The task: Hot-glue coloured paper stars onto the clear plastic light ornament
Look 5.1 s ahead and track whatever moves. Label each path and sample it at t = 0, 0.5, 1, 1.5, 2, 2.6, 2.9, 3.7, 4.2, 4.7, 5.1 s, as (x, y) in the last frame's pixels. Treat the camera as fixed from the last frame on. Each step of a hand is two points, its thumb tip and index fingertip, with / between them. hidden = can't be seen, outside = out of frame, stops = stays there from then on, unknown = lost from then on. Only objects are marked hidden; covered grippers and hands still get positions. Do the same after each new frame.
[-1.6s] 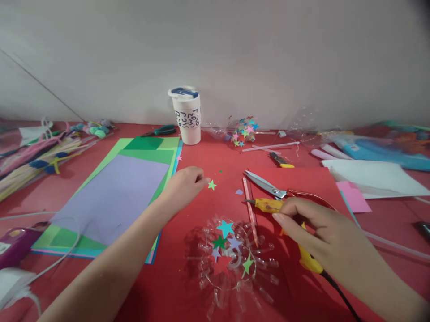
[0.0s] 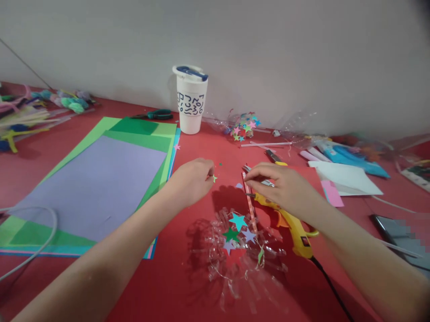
tiny dark green paper star: (221, 164) (221, 164) (225, 168) (230, 173) (206, 164) (181, 155) (180, 156) (178, 160) stops
left hand: (207, 178)/(210, 180) (205, 175)/(206, 180) (207, 176)/(208, 181) (224, 174)/(223, 177) (210, 172)/(209, 175) (178, 151)/(175, 156) (193, 157)/(191, 160) (217, 179)/(212, 180) (214, 181)/(212, 188) (209, 173)/(210, 172) (212, 178)/(212, 178)
right hand: (249, 181)/(248, 187) (230, 173)/(229, 174) (216, 169)/(214, 159) (231, 171)/(228, 177) (244, 176)/(243, 181) (284, 184)/(282, 193) (293, 193)/(287, 202) (281, 201)/(275, 209) (277, 204)/(271, 211) stops

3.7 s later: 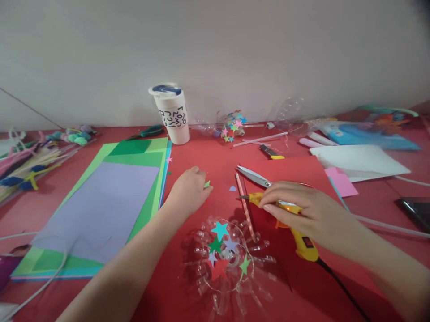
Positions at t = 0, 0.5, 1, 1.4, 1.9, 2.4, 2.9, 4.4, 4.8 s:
left hand: (209, 186)/(205, 188) (205, 188)/(206, 195) (200, 181)/(202, 179) (205, 185)/(205, 185) (207, 187)/(206, 193) (209, 188)/(209, 191) (208, 200)/(209, 200) (206, 198)/(208, 204) (202, 201)/(206, 201)
right hand: (267, 202)/(264, 211) (264, 206)/(261, 214) (264, 205)/(262, 213) (263, 204)/(262, 214) (263, 206)/(261, 216) (263, 208)/(260, 217) stops

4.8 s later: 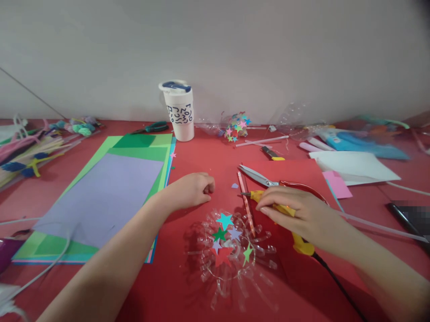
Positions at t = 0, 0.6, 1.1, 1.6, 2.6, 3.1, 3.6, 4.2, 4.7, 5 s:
left hand: (205, 196)/(209, 197) (207, 192)/(210, 196) (203, 190)/(208, 193) (216, 172)/(216, 175) (248, 197)/(260, 211) (213, 237)/(218, 240) (223, 251)/(230, 238) (216, 246)/(232, 250) (216, 244)/(232, 243) (220, 245)/(232, 248)
right hand: (264, 205)/(261, 214) (223, 201)/(224, 202) (211, 199)/(213, 200) (233, 171)/(235, 180) (261, 196)/(266, 204) (268, 212)/(277, 223) (260, 243)/(265, 259) (265, 251)/(262, 265) stops

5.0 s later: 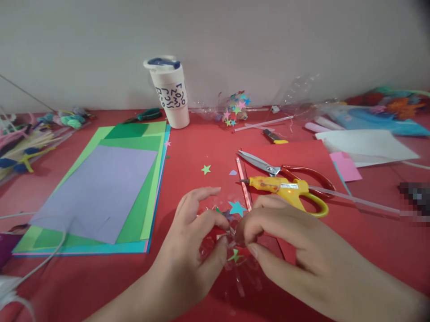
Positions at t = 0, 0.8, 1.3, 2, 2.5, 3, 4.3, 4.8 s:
red paper star: (214, 240) (214, 240) hidden hidden hidden hidden (231, 245) (235, 241)
left hand: (214, 234)/(227, 237) (220, 242)/(228, 242) (220, 234)/(227, 239) (224, 236)/(228, 241) (222, 233)/(227, 242) (215, 227)/(223, 231) (221, 246)/(228, 252) (216, 239)/(227, 250)
right hand: (262, 241)/(256, 255) (250, 226)/(247, 240) (249, 226)/(245, 238) (244, 223)/(242, 240) (242, 226)/(233, 237) (244, 230)/(242, 245) (244, 233)/(239, 246) (246, 233)/(239, 246)

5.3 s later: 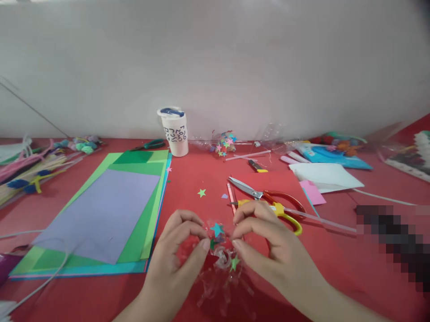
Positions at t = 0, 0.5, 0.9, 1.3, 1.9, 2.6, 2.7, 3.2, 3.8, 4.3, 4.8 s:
yellow hot glue gun: (270, 208) (270, 208) (266, 212) (284, 194) (263, 193) (296, 184) (293, 190) (288, 212) (289, 213) (289, 213) (266, 203)
red paper star: (228, 244) (241, 251) (240, 244) (240, 237) (239, 227) (211, 189) (211, 188) (211, 193) (211, 193) (211, 193) (216, 195)
left hand: (206, 239)/(209, 251) (236, 247)/(233, 257) (222, 205)/(218, 214) (216, 203)/(211, 210) (233, 228)/(232, 234) (206, 193)/(204, 197) (206, 192)/(204, 196) (207, 198)/(206, 203) (207, 198)/(206, 203) (207, 198)/(206, 203) (205, 202)/(210, 209)
right hand: (241, 235)/(236, 246) (259, 269)/(245, 281) (272, 220)/(288, 230) (282, 207)/(284, 210) (239, 222)/(245, 218) (274, 195)/(269, 201) (274, 198)/(265, 210) (266, 215)/(269, 235) (262, 216)/(279, 240) (262, 216)/(284, 241) unknown

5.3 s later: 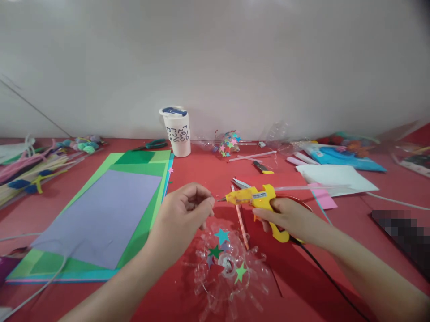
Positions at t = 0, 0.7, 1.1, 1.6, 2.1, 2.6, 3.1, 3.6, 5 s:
yellow hot glue gun: (259, 200) (257, 211) stops
clear plastic light ornament with stars: (226, 266) (226, 266) (226, 266) (228, 266) (230, 265) (228, 266) (224, 264) (227, 266) (234, 272)
red paper star: (217, 199) (246, 233) (254, 240) (238, 254) (243, 256) (242, 259) (243, 261) (244, 267) (247, 274)
left hand: (210, 201)/(210, 207) (239, 232)/(234, 241) (236, 232)/(233, 241) (213, 265)/(221, 266) (214, 265)/(226, 264) (208, 269)/(224, 264) (209, 267)/(218, 260) (215, 266)/(230, 265) (225, 275)/(236, 285)
right hand: (254, 212)/(268, 226) (266, 236)/(258, 243) (270, 246)/(262, 253) (241, 246)/(249, 258) (248, 249)/(258, 263) (248, 251)/(255, 264) (248, 253)/(254, 266) (249, 259)/(255, 272) (250, 264)/(259, 277)

